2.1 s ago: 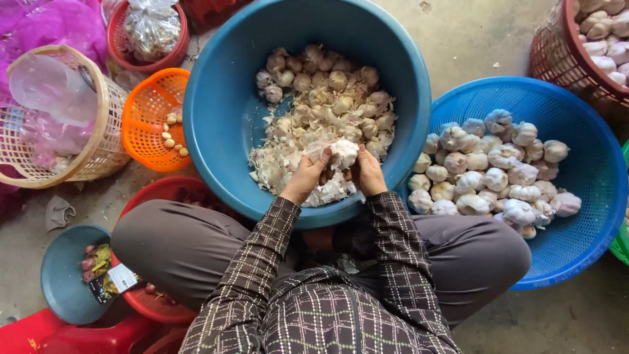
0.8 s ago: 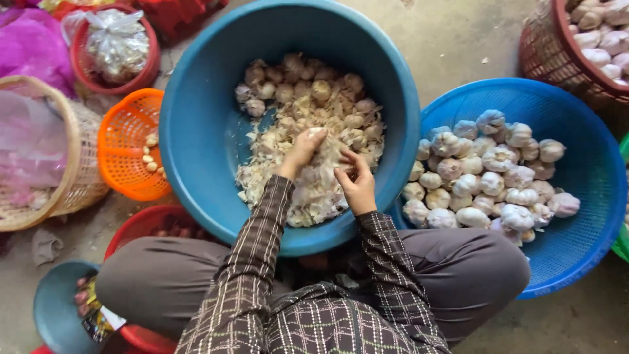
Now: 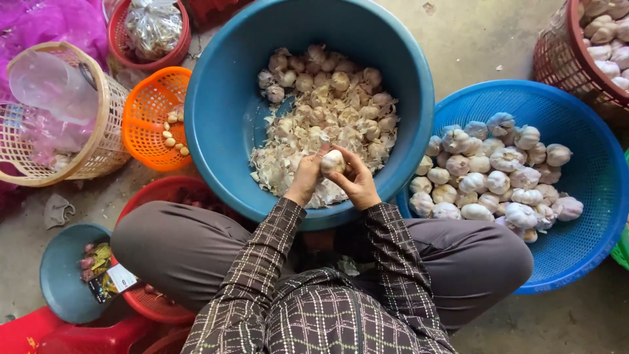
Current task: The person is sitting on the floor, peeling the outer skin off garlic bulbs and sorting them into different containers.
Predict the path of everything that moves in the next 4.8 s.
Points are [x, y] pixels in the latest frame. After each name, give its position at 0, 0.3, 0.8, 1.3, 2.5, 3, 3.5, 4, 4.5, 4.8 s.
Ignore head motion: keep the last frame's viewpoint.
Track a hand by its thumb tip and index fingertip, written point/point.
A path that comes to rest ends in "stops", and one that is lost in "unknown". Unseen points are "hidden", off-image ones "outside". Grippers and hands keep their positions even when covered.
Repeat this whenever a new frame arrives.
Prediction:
white garlic bulb: [333, 162] [340, 160] [345, 152] [340, 160] [350, 165] [343, 154] [342, 169] [337, 159] [346, 167] [331, 143]
left hand: [324, 144]/[335, 163] [333, 147]/[327, 171] [338, 161]/[339, 136] [339, 173]/[339, 138] [347, 164]/[343, 151] [334, 152]/[339, 134] [334, 157]/[339, 153] [328, 148]/[336, 152] [338, 156]/[350, 144] [324, 143]/[330, 140]
right hand: [326, 175]/[335, 143] [340, 165]/[341, 144] [357, 156]/[352, 139] [355, 155]/[347, 155] [360, 153]/[349, 162] [364, 152]/[353, 149] [356, 151]/[347, 157] [347, 156]/[343, 162] [354, 154]/[350, 160] [338, 166]/[345, 146]

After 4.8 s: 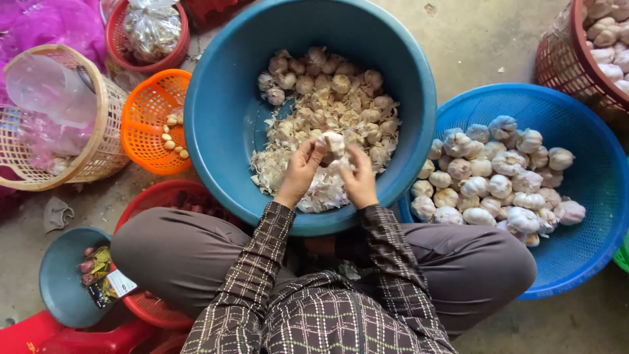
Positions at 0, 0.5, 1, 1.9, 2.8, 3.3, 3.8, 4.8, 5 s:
white garlic bulb: [331, 145] [344, 159] hidden hidden hidden hidden hidden hidden hidden
white garlic bulb: hidden hidden hidden [344, 160] [338, 165] [346, 161] [335, 161] [511, 168] [551, 188]
left hand: [324, 145]/[330, 142] [332, 153]/[334, 150] [377, 138]/[383, 123] [340, 174]/[334, 163] [332, 169]/[333, 160] [340, 174]/[342, 155] [339, 177]/[328, 172] [312, 183]/[305, 162] [316, 179]/[310, 162]
right hand: [338, 167]/[346, 148] [355, 156]/[352, 140] [439, 150]/[415, 130] [357, 154]/[350, 159] [361, 153]/[324, 175] [361, 153]/[341, 148] [347, 158]/[335, 148] [537, 158]/[521, 149] [586, 185]/[559, 175]

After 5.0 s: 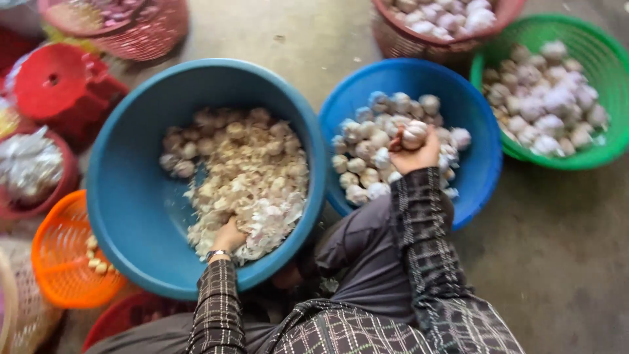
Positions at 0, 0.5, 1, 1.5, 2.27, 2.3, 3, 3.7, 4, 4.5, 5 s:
white garlic bulb: hidden hidden [239, 206] [244, 213] [254, 212] [254, 212] [246, 211] [252, 205] [254, 206] [255, 206] [252, 216]
left hand: [251, 232]/[239, 221] [249, 210]/[242, 210] [227, 205]/[233, 194] [249, 225]/[232, 206] [253, 223]/[248, 208] [253, 222]/[251, 211] [247, 223]/[239, 207] [242, 212]/[236, 212] [238, 212]/[234, 213] [259, 215]/[243, 197] [248, 207]/[263, 220]
right hand: [431, 120]/[412, 122] [428, 108]/[413, 115] [367, 134]/[351, 133] [253, 206]/[252, 200] [259, 195]/[260, 205] [258, 195]/[259, 206] [259, 199]/[258, 201] [265, 188]/[252, 201] [263, 191]/[253, 203] [267, 193]/[258, 210] [250, 203]/[244, 201]

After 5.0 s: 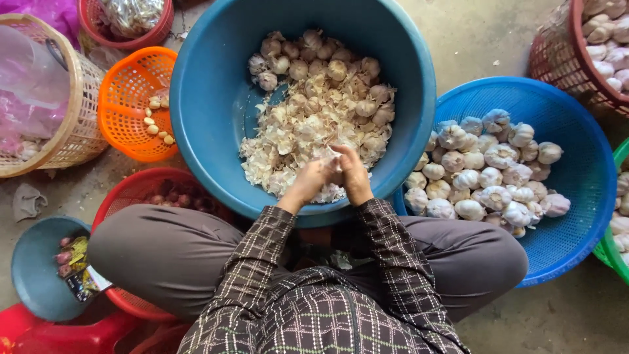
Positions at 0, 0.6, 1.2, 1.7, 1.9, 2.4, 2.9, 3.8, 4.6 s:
white garlic bulb: [331, 163] [459, 165] [515, 183] stops
white garlic bulb: hidden hidden hidden [343, 154] [334, 146] [334, 158] [320, 157] [387, 153] [476, 197]
left hand: [334, 153]/[336, 172] [356, 179]/[359, 163] [297, 145]/[292, 143] [351, 164]/[350, 143] [336, 147]/[336, 126] [345, 163]/[343, 137] [308, 137]/[323, 139] [353, 141]/[360, 128] [338, 124]/[345, 134]
right hand: [341, 150]/[331, 144] [453, 151]/[439, 132] [420, 136]/[388, 123] [386, 135]/[376, 126] [360, 144]/[361, 133] [346, 151]/[343, 148] [330, 162]/[338, 143] [425, 145]/[409, 129] [350, 154]/[360, 128]

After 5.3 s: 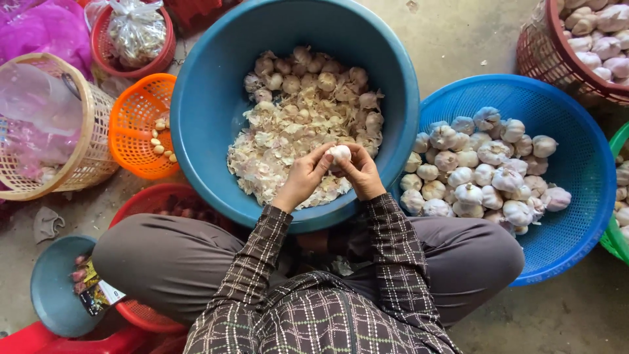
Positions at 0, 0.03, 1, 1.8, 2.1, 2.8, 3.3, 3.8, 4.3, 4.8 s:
white garlic bulb: [339, 155] [339, 154] outside hidden hidden hidden hidden hidden hidden hidden
white garlic bulb: hidden hidden hidden [338, 150] [328, 160] [341, 168] [334, 173] [334, 164] [328, 169] [483, 197]
left hand: [332, 157]/[337, 144] [331, 158]/[336, 141] [366, 133]/[370, 117] [327, 138]/[337, 153] [314, 146]/[323, 156] [351, 182]/[342, 155] [326, 165]/[326, 166] [320, 163]/[320, 146] [317, 170]/[319, 164] [349, 178]/[354, 162]
right hand: [339, 157]/[342, 146] [337, 159]/[342, 143] outside/[625, 123] [340, 161]/[349, 138] [342, 162]/[341, 143] [360, 151]/[343, 159] [335, 159]/[331, 152] [347, 157]/[339, 156] [343, 163]/[338, 148] [440, 150]/[422, 135]

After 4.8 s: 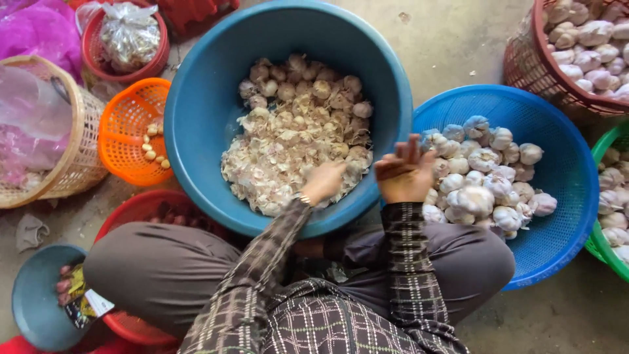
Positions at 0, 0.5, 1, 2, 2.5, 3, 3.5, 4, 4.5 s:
white garlic bulb: [476, 201] [503, 217] stops
white garlic bulb: hidden [339, 172] [320, 156] [384, 153] [506, 178] stops
white garlic bulb: hidden hidden hidden hidden hidden [328, 169] [343, 158] [327, 165] [337, 171]
left hand: [344, 181]/[350, 165] [346, 174]/[343, 176] [318, 147]/[321, 148] [345, 175]/[347, 171] [359, 178]/[354, 166] [322, 157]/[330, 157] [327, 146]/[335, 141] [320, 146]/[340, 142] [343, 163]/[339, 182]
right hand: [435, 154]/[417, 139] [351, 162]/[351, 151] [329, 169]/[337, 147] [404, 155]/[393, 149] [396, 149]/[366, 140] [332, 167]/[338, 151] [354, 157]/[342, 156] [342, 163]/[338, 161] [351, 157]/[335, 156]

